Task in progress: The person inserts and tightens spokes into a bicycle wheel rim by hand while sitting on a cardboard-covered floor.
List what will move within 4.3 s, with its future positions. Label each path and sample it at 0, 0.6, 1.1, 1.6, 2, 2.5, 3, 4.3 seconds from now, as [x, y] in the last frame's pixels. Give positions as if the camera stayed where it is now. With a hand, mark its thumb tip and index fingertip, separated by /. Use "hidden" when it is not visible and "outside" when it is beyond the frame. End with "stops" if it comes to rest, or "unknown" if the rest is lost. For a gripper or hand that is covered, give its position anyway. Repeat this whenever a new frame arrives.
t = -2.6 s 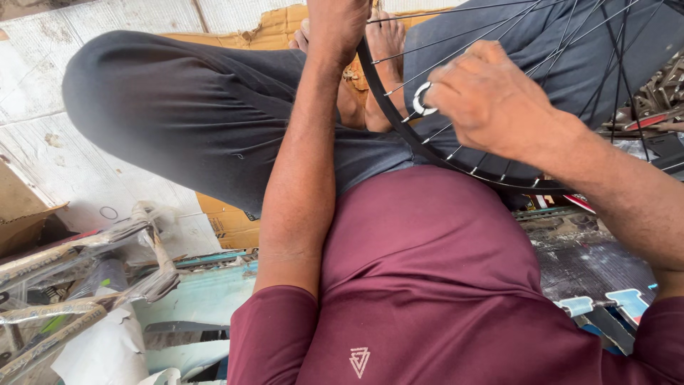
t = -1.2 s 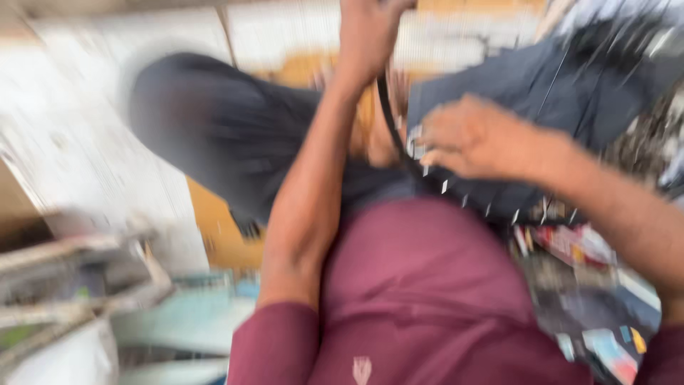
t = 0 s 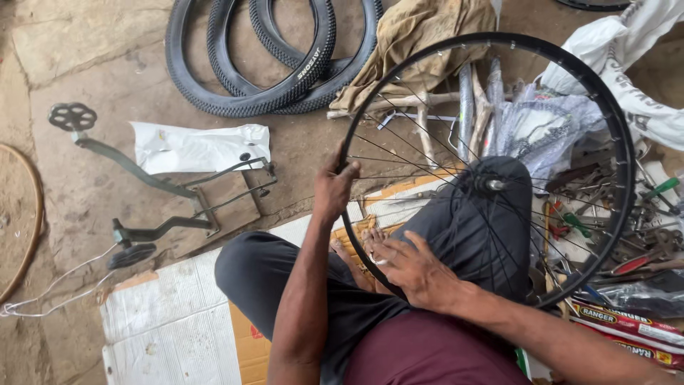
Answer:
black spoked bicycle wheel: [486, 176] [484, 180] [483, 184] [473, 183] stops
round metal spoke wrench: [378, 258] [380, 257] [370, 262] [363, 263] [381, 248] [376, 255] [363, 262] hidden
left hand: [358, 166]/[345, 140] [361, 163]/[349, 132] [354, 167]/[344, 141] [345, 171]/[333, 143] [349, 167]/[339, 140] stops
right hand: [393, 276]/[379, 265] [383, 261]/[371, 242] [374, 262]/[370, 252] [365, 264]/[365, 254] [381, 251]/[384, 249] [385, 257]/[379, 252] [366, 271]/[364, 253] [369, 257]/[370, 251]

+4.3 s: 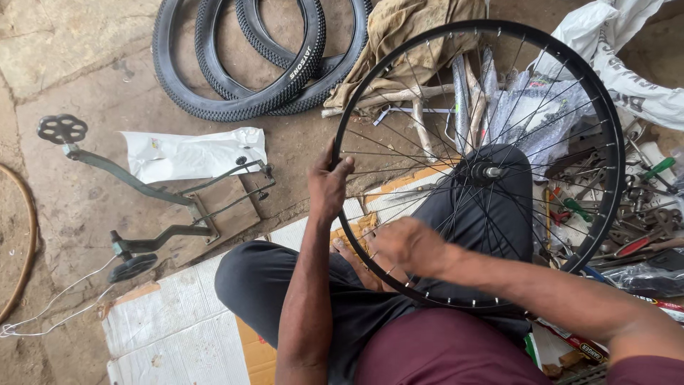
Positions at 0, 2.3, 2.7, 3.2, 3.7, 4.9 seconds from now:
black spoked bicycle wheel: [479, 169] [463, 181] [457, 164] [459, 166] [461, 165] [466, 165]
round metal spoke wrench: hidden [383, 246] [362, 247] [366, 245] hidden [362, 232]
left hand: [351, 157]/[338, 135] [342, 172]/[339, 164] [338, 161]/[326, 135] [340, 160]/[327, 132] stops
right hand: [381, 249]/[381, 242] [390, 249]/[397, 244] [369, 255]/[358, 243] [372, 251]/[364, 241] [360, 251]/[360, 240] [376, 245]/[372, 237]

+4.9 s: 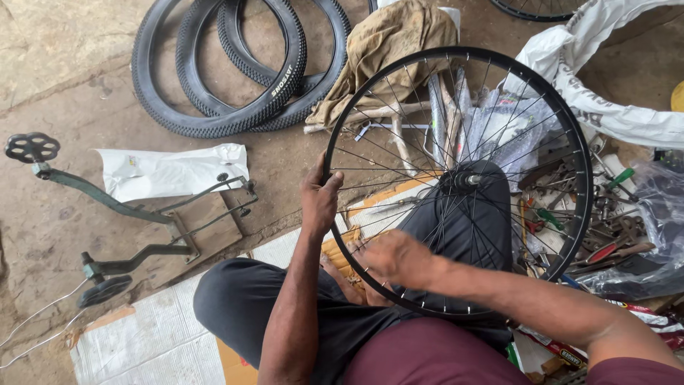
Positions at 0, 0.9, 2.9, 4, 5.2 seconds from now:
black spoked bicycle wheel: [460, 180] [461, 179] hidden [454, 187] [467, 224]
round metal spoke wrench: [360, 248] hidden [392, 254] [359, 274] [400, 263]
right hand: [375, 261]/[371, 253] [379, 266]/[376, 254] [406, 261]/[408, 261] [366, 279]/[368, 269] [400, 269]/[406, 258]

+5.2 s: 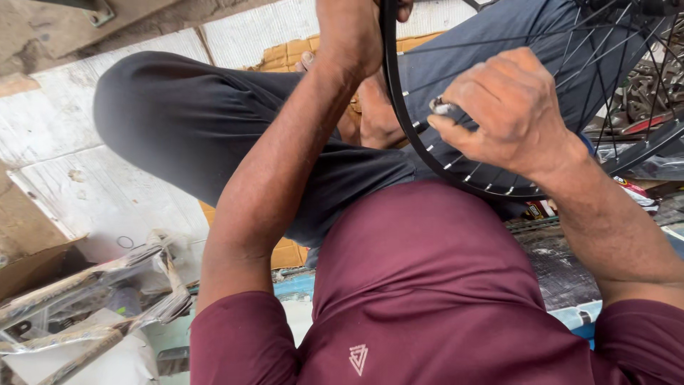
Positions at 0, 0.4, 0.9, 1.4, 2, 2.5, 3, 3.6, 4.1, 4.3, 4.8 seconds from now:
black spoked bicycle wheel: [561, 59] [549, 69] [553, 65] outside outside outside outside outside outside outside outside
round metal spoke wrench: [441, 106] [438, 111] [419, 119] [411, 98] [402, 88] [397, 80] [383, 54] [400, 79] [401, 87] [406, 89] [396, 70]
left hand: outside outside/[389, 14] outside/[384, 18] outside outside outside outside outside outside outside outside
right hand: [437, 115]/[456, 101] [433, 122]/[450, 106] [424, 114]/[431, 111] [432, 110]/[421, 104] [412, 86]/[402, 63] [405, 99]/[393, 68] [387, 90]/[398, 86] [405, 98]/[399, 76] [408, 91]/[408, 77] [411, 103]/[412, 75] [406, 97]/[413, 89]

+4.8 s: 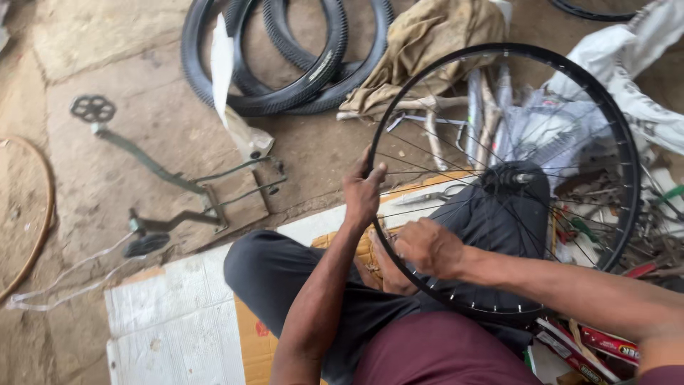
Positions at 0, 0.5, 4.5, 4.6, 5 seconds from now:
black spoked bicycle wheel: [506, 180] [506, 181] hidden [498, 209] [491, 172]
round metal spoke wrench: [393, 240] [404, 257] [421, 266] [416, 270] [400, 246]
right hand: [403, 255]/[406, 249] [416, 264]/[414, 253] [443, 271]/[425, 263] [431, 269]/[415, 262] [411, 261]/[396, 240]

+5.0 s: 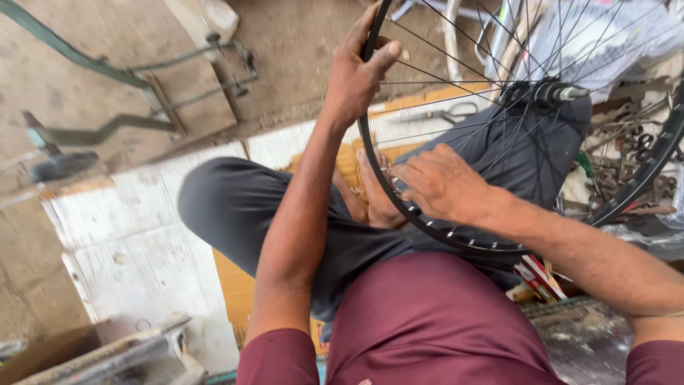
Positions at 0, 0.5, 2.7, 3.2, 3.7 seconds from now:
black spoked bicycle wheel: [531, 96] [539, 83] hidden hidden [519, 149]
round metal spoke wrench: [398, 180] hidden hidden [403, 152] [405, 191]
left hand: [397, 50]/[380, 6] [384, 54]/[370, 17] unknown
right hand: [408, 198]/[395, 172] [375, 157]/[385, 154] [390, 175]/[393, 167] [412, 159]/[414, 155] [408, 191]/[401, 180]

